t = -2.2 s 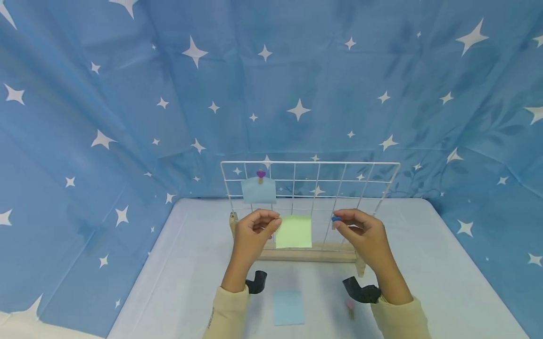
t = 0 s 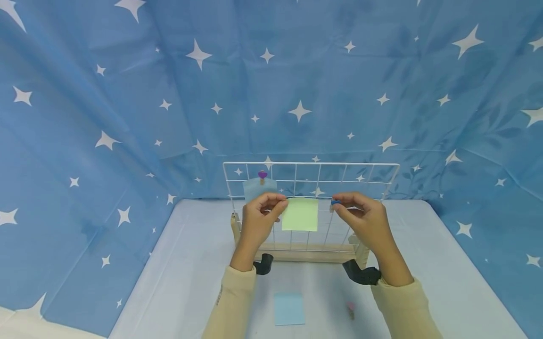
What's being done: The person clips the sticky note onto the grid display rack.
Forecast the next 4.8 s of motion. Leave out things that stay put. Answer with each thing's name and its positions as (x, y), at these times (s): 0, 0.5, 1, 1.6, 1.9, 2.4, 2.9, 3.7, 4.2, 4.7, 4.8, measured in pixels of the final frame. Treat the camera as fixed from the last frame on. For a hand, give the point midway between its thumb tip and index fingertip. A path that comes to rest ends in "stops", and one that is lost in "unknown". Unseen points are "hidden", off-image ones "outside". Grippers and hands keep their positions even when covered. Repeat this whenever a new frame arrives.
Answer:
green sticky note: (300, 215) (302, 209) (303, 206) (304, 202) (305, 199) (304, 197) (305, 195) (304, 194) stops
blue heart clothespin: (333, 204) (332, 199) (330, 194) (328, 189) (325, 186) (321, 183) (317, 179) (310, 177) stops
left hand: (291, 201) (292, 195) (294, 192) (295, 188) (295, 185) (295, 184) (295, 183) (296, 180) (294, 180) (287, 199) (285, 207)
right hand: (338, 204) (338, 198) (336, 193) (334, 187) (332, 184) (328, 180) (325, 176) (317, 174) (313, 171) (319, 172) (319, 174)

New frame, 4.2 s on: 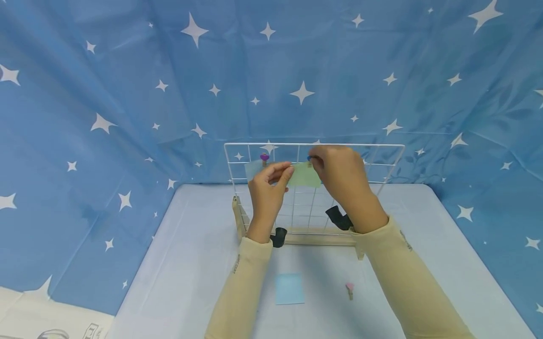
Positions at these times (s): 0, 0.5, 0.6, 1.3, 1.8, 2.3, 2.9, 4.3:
left hand: (296, 166) (290, 185) (287, 193) (281, 208) (281, 217) (283, 228) (282, 235) (276, 252)
right hand: (316, 157) (322, 158) (323, 160) (325, 190) (326, 209) (328, 224) (332, 232) (343, 248)

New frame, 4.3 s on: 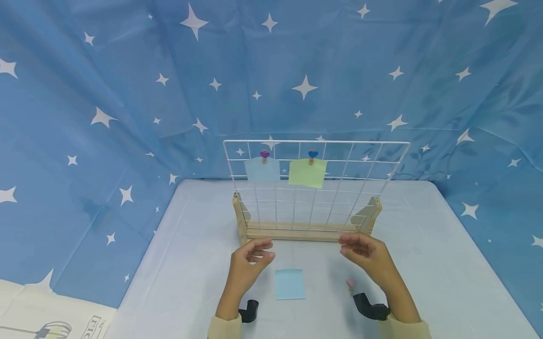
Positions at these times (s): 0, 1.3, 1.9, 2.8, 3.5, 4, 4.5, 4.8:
left hand: (277, 249) (281, 259) (282, 262) (282, 266) (283, 270) (283, 272) (281, 269) (283, 266)
right hand: (345, 246) (349, 263) (350, 270) (351, 275) (353, 283) (352, 285) (354, 285) (356, 280)

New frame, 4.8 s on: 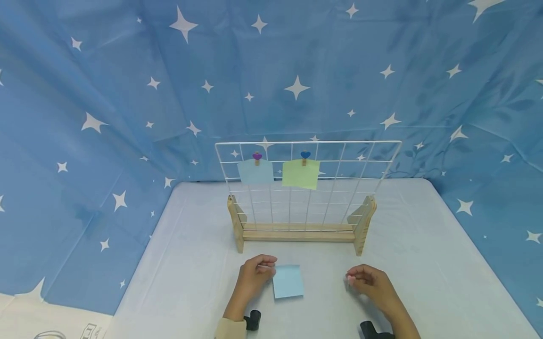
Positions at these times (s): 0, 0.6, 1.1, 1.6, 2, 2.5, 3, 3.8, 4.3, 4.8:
light blue sticky note: (288, 282) (289, 275) (288, 269) (293, 264) (297, 261) (298, 258) (301, 254) (307, 245) (310, 238) (312, 234)
pink heart clothespin: (349, 281) (354, 271) (358, 264) (360, 258) (360, 251) (362, 247) (364, 244) (365, 239) (365, 231) (362, 224)
left hand: (280, 267) (280, 264) (279, 257) (282, 252) (287, 249) (288, 246) (291, 239) (297, 231) (300, 224) (301, 220)
right hand: (353, 280) (356, 269) (361, 262) (363, 254) (364, 248) (365, 243) (366, 239) (366, 234) (368, 228) (366, 221)

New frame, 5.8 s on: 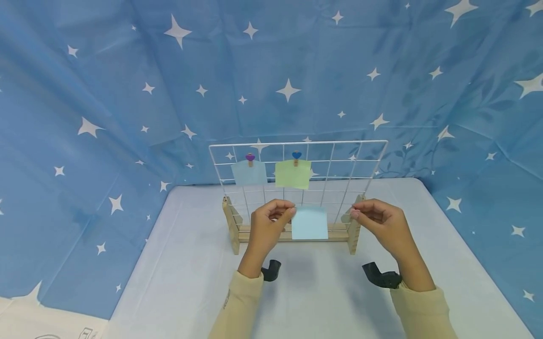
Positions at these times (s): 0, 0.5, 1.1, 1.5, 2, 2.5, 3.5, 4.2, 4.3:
light blue sticky note: (310, 222) (312, 217) (316, 212) (318, 209) (321, 203) (324, 199) (333, 189) (336, 185) (337, 184)
pink heart clothespin: (354, 216) (354, 212) (356, 206) (357, 202) (358, 197) (358, 194) (360, 186) (361, 182) (360, 181)
left hand: (300, 209) (302, 203) (305, 197) (309, 194) (311, 188) (315, 184) (323, 175) (326, 171) (327, 170)
right hand: (357, 213) (358, 209) (359, 203) (360, 200) (362, 194) (362, 190) (364, 182) (366, 177) (366, 176)

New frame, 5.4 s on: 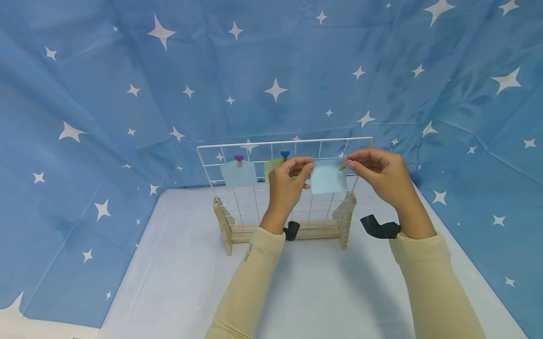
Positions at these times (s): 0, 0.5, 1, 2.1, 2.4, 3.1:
pink heart clothespin: (345, 165) (343, 158) (340, 154) (333, 154) stops
right hand: (353, 161) (353, 154) (349, 151) (335, 151) (337, 148) (349, 160)

